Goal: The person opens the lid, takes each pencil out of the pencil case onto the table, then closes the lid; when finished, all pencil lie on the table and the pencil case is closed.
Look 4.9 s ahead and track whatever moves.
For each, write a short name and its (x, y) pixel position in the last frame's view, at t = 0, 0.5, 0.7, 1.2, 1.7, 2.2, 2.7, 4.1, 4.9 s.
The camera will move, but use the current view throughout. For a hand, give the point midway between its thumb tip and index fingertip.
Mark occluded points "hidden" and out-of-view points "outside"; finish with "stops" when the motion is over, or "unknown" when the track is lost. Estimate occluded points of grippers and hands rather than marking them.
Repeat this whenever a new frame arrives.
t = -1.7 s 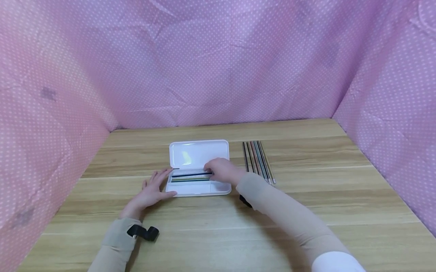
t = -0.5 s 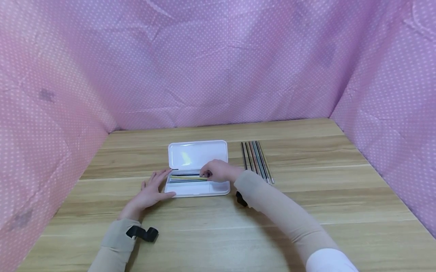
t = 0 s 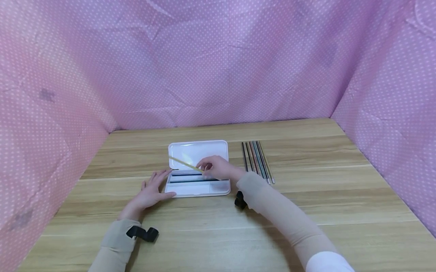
yellow pencil: (196, 168) (200, 159) (203, 162) (218, 165) (240, 162) (257, 158) (271, 151) (271, 161) (271, 163)
right hand: (197, 172) (198, 163) (201, 167) (218, 170) (240, 167) (258, 162) (272, 155) (272, 165) (271, 167)

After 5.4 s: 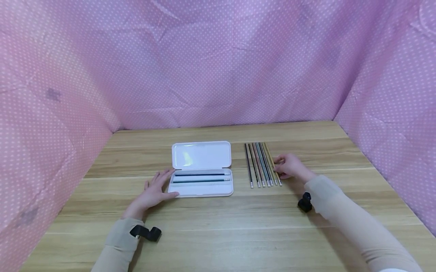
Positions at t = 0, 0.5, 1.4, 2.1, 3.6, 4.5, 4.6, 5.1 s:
dark blue pencil: (202, 175) (202, 175) (202, 175) (202, 175) (201, 179) (198, 179) (197, 178) (203, 166)
right hand: (273, 168) (274, 166) (234, 165) (207, 176) (203, 181) (201, 182) (200, 181) (204, 170)

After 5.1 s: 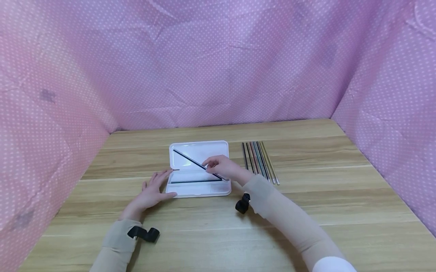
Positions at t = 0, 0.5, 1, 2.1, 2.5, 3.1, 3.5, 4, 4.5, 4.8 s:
dark blue pencil: (200, 165) (211, 162) (224, 159) (270, 151) (276, 158) (276, 162) stops
right hand: (201, 170) (212, 167) (224, 162) (270, 154) (276, 161) (276, 165) stops

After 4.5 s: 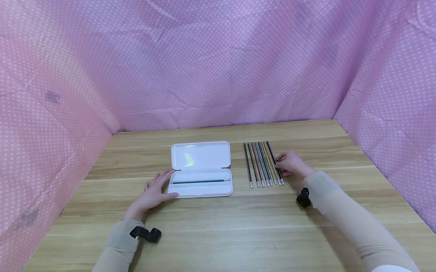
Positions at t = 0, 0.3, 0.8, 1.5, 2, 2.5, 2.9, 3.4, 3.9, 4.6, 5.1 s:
teal green pencil: (201, 181) (201, 181) (201, 181) (201, 181) (201, 181) (201, 181) (201, 181) (201, 182) (199, 181) (196, 175) (203, 169)
right hand: (275, 165) (276, 164) (270, 160) (244, 164) (225, 168) (208, 172) (202, 181) (202, 184) (201, 184) (199, 180) (205, 175)

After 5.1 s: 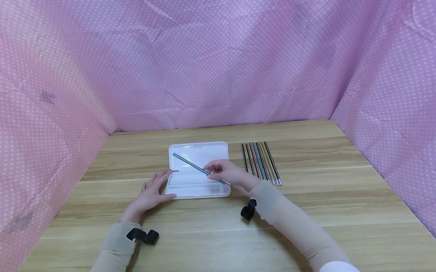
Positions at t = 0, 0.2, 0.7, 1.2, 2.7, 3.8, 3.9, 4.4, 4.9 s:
teal green pencil: (201, 170) (205, 167) (223, 164) (245, 160) (281, 161) (278, 162) stops
right hand: (203, 175) (206, 172) (224, 168) (245, 164) (279, 163) (278, 164) (278, 164) (277, 164) (277, 160)

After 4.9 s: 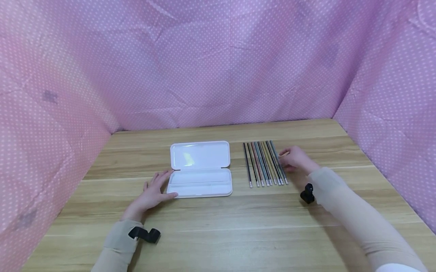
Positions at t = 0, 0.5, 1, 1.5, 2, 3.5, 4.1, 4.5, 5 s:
white and light blue pencil: (200, 181) (200, 181) (200, 181) (200, 181) (200, 181) (199, 181) (195, 177) (195, 175) (216, 163)
right hand: (279, 160) (265, 159) (230, 162) (206, 173) (200, 179) (201, 185) (198, 181) (197, 180) (216, 168)

